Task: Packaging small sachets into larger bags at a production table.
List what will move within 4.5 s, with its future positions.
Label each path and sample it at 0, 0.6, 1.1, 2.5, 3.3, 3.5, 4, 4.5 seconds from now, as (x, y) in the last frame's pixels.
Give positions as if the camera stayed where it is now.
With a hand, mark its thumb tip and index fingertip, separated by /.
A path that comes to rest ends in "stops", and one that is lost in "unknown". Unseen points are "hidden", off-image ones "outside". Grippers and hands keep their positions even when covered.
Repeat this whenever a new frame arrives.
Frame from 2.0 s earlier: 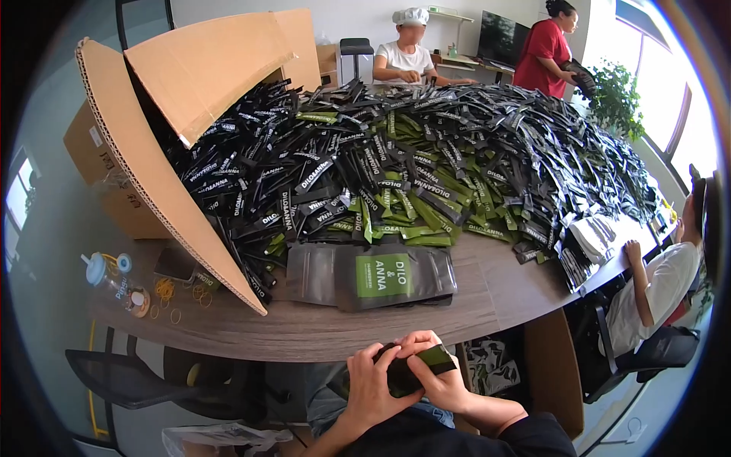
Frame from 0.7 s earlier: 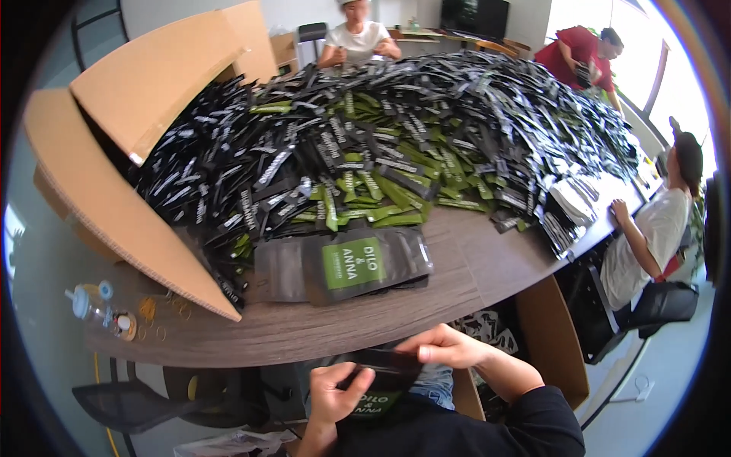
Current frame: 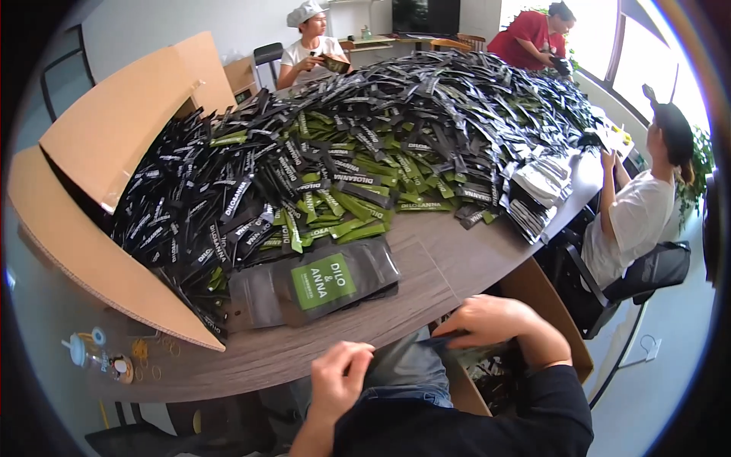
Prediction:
black pouch with green label: (333, 278) (333, 281) (289, 271) (334, 380) (337, 388) (333, 385) (339, 387) (362, 407)
bunch of green and black sachets: hidden (359, 198) (359, 194) (381, 366) (392, 347) (392, 328) (398, 350) hidden
left hand: (369, 350)/(365, 351) (366, 299)/(347, 263) (302, 258)/(301, 254) (355, 383)/(348, 374) (389, 384)/(341, 352) (377, 377)/(329, 344) (380, 388)/(334, 354) (369, 394)/(360, 388)
right hand: (450, 354)/(432, 335) (368, 208)/(366, 190) (362, 201)/(366, 182) (373, 391)/(362, 375) (368, 362)/(361, 345) (381, 330)/(370, 310) (374, 367)/(359, 349) (386, 399)/(387, 398)

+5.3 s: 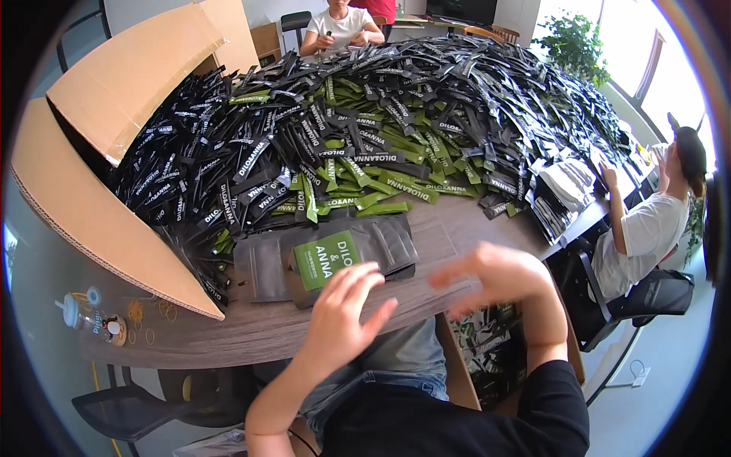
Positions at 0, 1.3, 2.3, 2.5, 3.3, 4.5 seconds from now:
black pouch with green label: (338, 258) (293, 339) (346, 374) (349, 373) (333, 362) (366, 380)
bunch of green and black sachets: hidden (475, 299) (368, 379) (360, 388) (422, 303) hidden
left hand: (399, 306)/(383, 276) (341, 363)/(324, 336) (366, 369)/(347, 377) (370, 376)/(350, 383) (380, 366)/(329, 318) (367, 362)/(364, 358)
right hand: (451, 304)/(435, 272) (446, 290)/(446, 308) (374, 379)/(354, 354) (373, 376)/(346, 353) (402, 299)/(390, 294) (381, 373)/(385, 371)

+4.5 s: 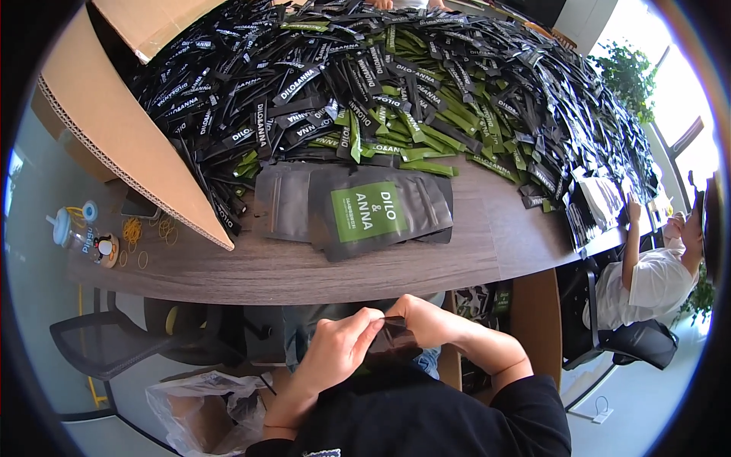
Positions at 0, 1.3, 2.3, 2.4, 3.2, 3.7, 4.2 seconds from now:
black pouch with green label: (377, 211) (374, 212) (300, 254) (302, 271) (343, 295) (355, 322) (333, 324)
bunch of green and black sachets: hidden (439, 129) (505, 224) (505, 241) (425, 285) (388, 357) (340, 341)
left hand: (381, 324)/(379, 319) (410, 248)/(412, 213) (329, 274)/(325, 256) (328, 290)/(323, 268) (381, 333)/(391, 296) (356, 329)/(370, 329) (337, 334)/(334, 320)
right hand: (388, 338)/(392, 336) (431, 140)/(444, 123) (505, 193)/(499, 203) (511, 216)/(502, 223) (404, 290)/(412, 299) (373, 348)/(386, 337) (348, 344)/(335, 315)

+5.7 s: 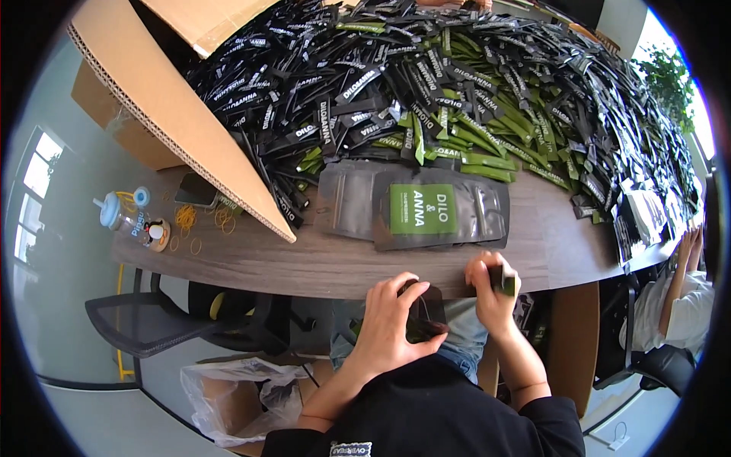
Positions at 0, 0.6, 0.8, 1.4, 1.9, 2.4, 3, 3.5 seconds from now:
black pouch with green label: (405, 318) (398, 321) (402, 322) (404, 326) (412, 347) (410, 355) (427, 335) hidden
bunch of green and black sachets: (501, 281) (491, 300) (489, 302) (471, 306) (477, 324) hidden hidden hidden
left hand: (438, 333)/(425, 282) (445, 334)/(433, 273) (447, 334)/(425, 269) (446, 337)/(419, 270) (416, 326)/(416, 316) (425, 329)/(426, 319) (432, 313)/(423, 311) (479, 257)/(484, 228)
right hand: (482, 269)/(481, 279) (513, 284)/(492, 287) (497, 291)/(481, 291) (448, 307)/(439, 303) (486, 302)/(471, 304) (456, 334)/(453, 334) (443, 322)/(444, 307) (543, 232)/(539, 201)

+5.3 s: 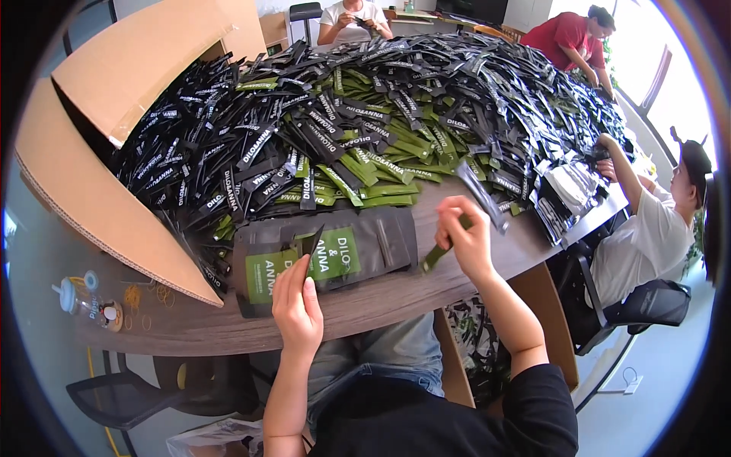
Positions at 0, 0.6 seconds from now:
green sachet: (443, 247) (475, 228)
black sachet: (481, 195) (469, 227)
right hand: (438, 211)/(436, 207) (468, 234)/(476, 217)

